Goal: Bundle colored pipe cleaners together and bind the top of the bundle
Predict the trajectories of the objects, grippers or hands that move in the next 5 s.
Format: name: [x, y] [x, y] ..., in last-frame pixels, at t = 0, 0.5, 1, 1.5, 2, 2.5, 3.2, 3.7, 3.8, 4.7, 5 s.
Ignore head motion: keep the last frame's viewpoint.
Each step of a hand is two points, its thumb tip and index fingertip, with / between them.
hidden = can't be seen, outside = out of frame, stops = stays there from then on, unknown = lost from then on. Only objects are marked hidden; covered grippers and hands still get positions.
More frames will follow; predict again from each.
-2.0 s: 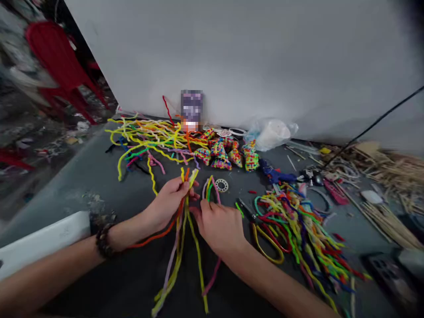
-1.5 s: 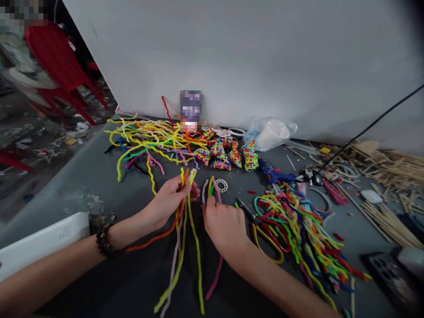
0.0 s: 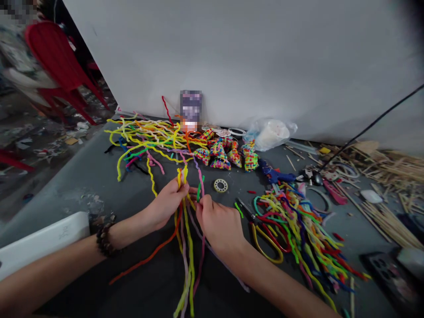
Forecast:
bundle of colored pipe cleaners: [189, 233] [190, 233] [193, 238] [190, 232] [194, 235] [206, 231] [216, 236] [203, 239] [198, 240] stops
yellow pipe cleaner: [127, 154] [127, 154] [127, 154] [127, 154] [127, 154] [127, 154] [127, 154] [127, 154] [127, 154] [109, 161] [101, 165]
orange pipe cleaner: [166, 242] [167, 242] [171, 255] [175, 245] [192, 232] [200, 224] [207, 224] [198, 242] [191, 251] [187, 250] [187, 250]
left hand: [196, 185]/[193, 189] [197, 189]/[194, 188] [198, 193]/[197, 193] [190, 185]/[190, 183] [194, 200]/[194, 187] [190, 174]/[185, 164] [214, 231]/[202, 216] [196, 209]/[200, 206] [194, 209]/[196, 208] [141, 151]/[146, 144] [140, 148]/[150, 146]
right hand: [202, 204]/[204, 208] [200, 204]/[201, 207] [198, 200]/[203, 202] [188, 204]/[196, 193] [189, 238]/[185, 249] [199, 223]/[196, 237] [203, 234]/[202, 227] [195, 250]/[199, 218] [194, 247]/[199, 225] [197, 202]/[207, 202] [205, 193]/[208, 190]

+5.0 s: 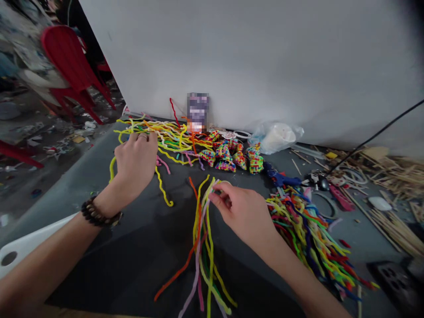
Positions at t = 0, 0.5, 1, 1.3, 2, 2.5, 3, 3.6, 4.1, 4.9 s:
yellow pipe cleaner: [113, 163] [192, 178] [207, 193] [213, 205] [189, 220] [183, 253] [199, 213] [220, 223] [228, 233] [252, 226]
left hand: [149, 148]/[158, 146] [183, 178]/[190, 174] [199, 194]/[203, 202] [202, 209]/[212, 219] [218, 192]/[220, 207] [230, 240]/[217, 247] [215, 201]/[215, 213] [226, 220]/[220, 233] [232, 241]/[227, 254] [237, 258]/[230, 275]
right hand: [211, 194]/[213, 191] [225, 185]/[219, 187] [218, 192]/[222, 190] [217, 192]/[223, 191] [230, 179]/[234, 181] [219, 188]/[229, 191] [241, 171]/[248, 174] [257, 170]/[267, 171] [270, 163]/[282, 167] [298, 155]/[316, 160]

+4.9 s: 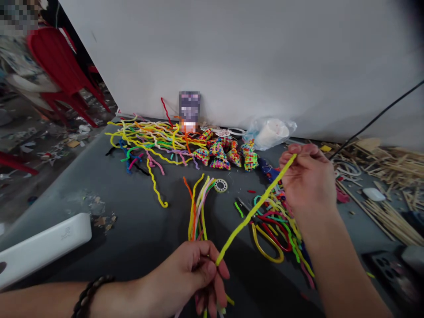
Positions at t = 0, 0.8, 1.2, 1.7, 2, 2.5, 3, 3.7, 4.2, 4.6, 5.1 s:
yellow pipe cleaner: [242, 224] [223, 196] [193, 190] [143, 237] [150, 231] [162, 243] [155, 241] [167, 238] [174, 240] [173, 245] [144, 262]
orange pipe cleaner: [194, 225] [194, 225] [194, 225] [194, 225] [188, 247] [211, 226] [209, 218] [191, 239] [182, 246] [178, 249] [150, 270]
left hand: [228, 257]/[224, 274] [193, 196]/[177, 229] [184, 176]/[193, 165] [201, 201]/[195, 211] [188, 179]/[188, 185] [185, 184]/[186, 184] [177, 180]/[180, 184] [180, 180]/[181, 181] [186, 182]/[188, 180] [195, 185]/[192, 190] [193, 213]/[189, 222]
right hand: [289, 150]/[307, 154] [273, 149]/[280, 155] [226, 170]/[233, 177] [201, 188]/[203, 192] [190, 214]/[202, 217] [218, 197]/[221, 207] [216, 193]/[221, 206] [199, 204]/[203, 215] [188, 220]/[191, 225] [184, 225]/[190, 230] [189, 206]/[183, 200]

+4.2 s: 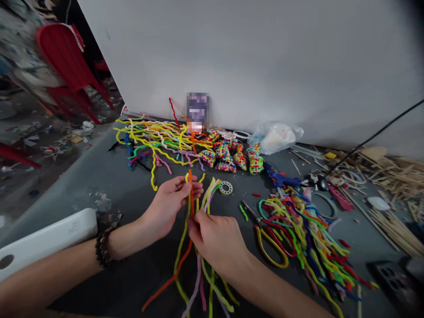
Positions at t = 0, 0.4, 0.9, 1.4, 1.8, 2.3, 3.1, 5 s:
yellow pipe cleaner: [182, 240] [181, 246] [152, 261] [154, 268] [166, 266] [188, 254] [208, 264] [186, 238]
orange pipe cleaner: [189, 247] [186, 249] [159, 270] [167, 280] [166, 272] [191, 256] [209, 266] [188, 243]
left hand: [194, 183]/[196, 181] [203, 186]/[200, 191] [201, 214]/[196, 223] [201, 223]/[199, 232] [198, 221]/[195, 233] [192, 256]/[188, 284] [207, 291]/[184, 314] [163, 286]/[171, 285]
right hand: [194, 221]/[197, 227] [189, 226]/[195, 231] [196, 207]/[190, 201] [198, 209]/[200, 210] [210, 197]/[207, 199] [208, 199]/[216, 201] [228, 194]/[237, 187] [224, 159]/[233, 166]

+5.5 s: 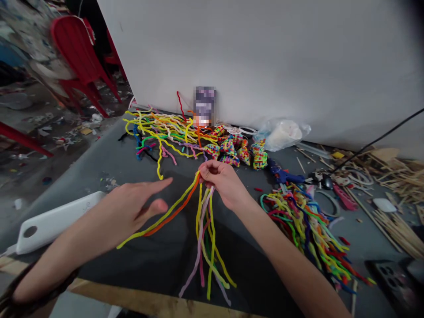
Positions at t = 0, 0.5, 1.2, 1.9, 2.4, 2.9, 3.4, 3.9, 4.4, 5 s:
yellow pipe cleaner: [163, 217] [184, 201] [196, 206] [181, 214] [162, 215] [159, 227] [180, 229] [176, 235] [173, 234] [177, 238]
orange pipe cleaner: [174, 216] [187, 200] [198, 210] [194, 227] [169, 216] [166, 225] [187, 235] [182, 234] [178, 235] [182, 237]
left hand: [169, 201]/[171, 182] [171, 220]/[174, 223] [168, 245]/[172, 257] unknown
right hand: [196, 167]/[200, 173] [220, 152]/[222, 160] [236, 144]/[237, 152] [211, 158]/[214, 163] [198, 172]/[199, 174] [200, 175]/[207, 178] [193, 189]/[195, 195] [200, 190]/[203, 196] [203, 171]/[202, 174] [204, 171]/[202, 175]

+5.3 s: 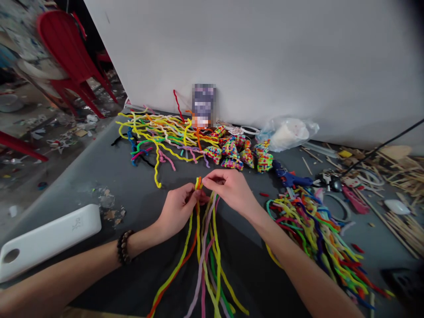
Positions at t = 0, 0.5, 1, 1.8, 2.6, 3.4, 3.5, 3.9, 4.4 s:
yellow pipe cleaner: [182, 258] [184, 255] [186, 255] [171, 247] [161, 248] [174, 251] [176, 252] [172, 250] [165, 241]
orange pipe cleaner: [187, 258] [189, 256] [191, 258] [175, 250] [161, 254] [179, 255] [181, 255] [178, 252] [168, 245]
left hand: [205, 191]/[203, 198] [203, 189]/[201, 196] [205, 190]/[201, 198] [199, 182]/[197, 187] [201, 184]/[196, 192] [195, 183]/[193, 191] [196, 183]/[193, 192] [195, 182]/[192, 190] [186, 169]/[185, 178]
right hand: [205, 180]/[204, 184] [217, 181]/[212, 173] [222, 184]/[219, 193] [232, 176]/[226, 185] [197, 184]/[200, 180] [197, 194]/[195, 188] [198, 196]/[196, 189] [199, 203]/[203, 200] [216, 220]/[207, 220]

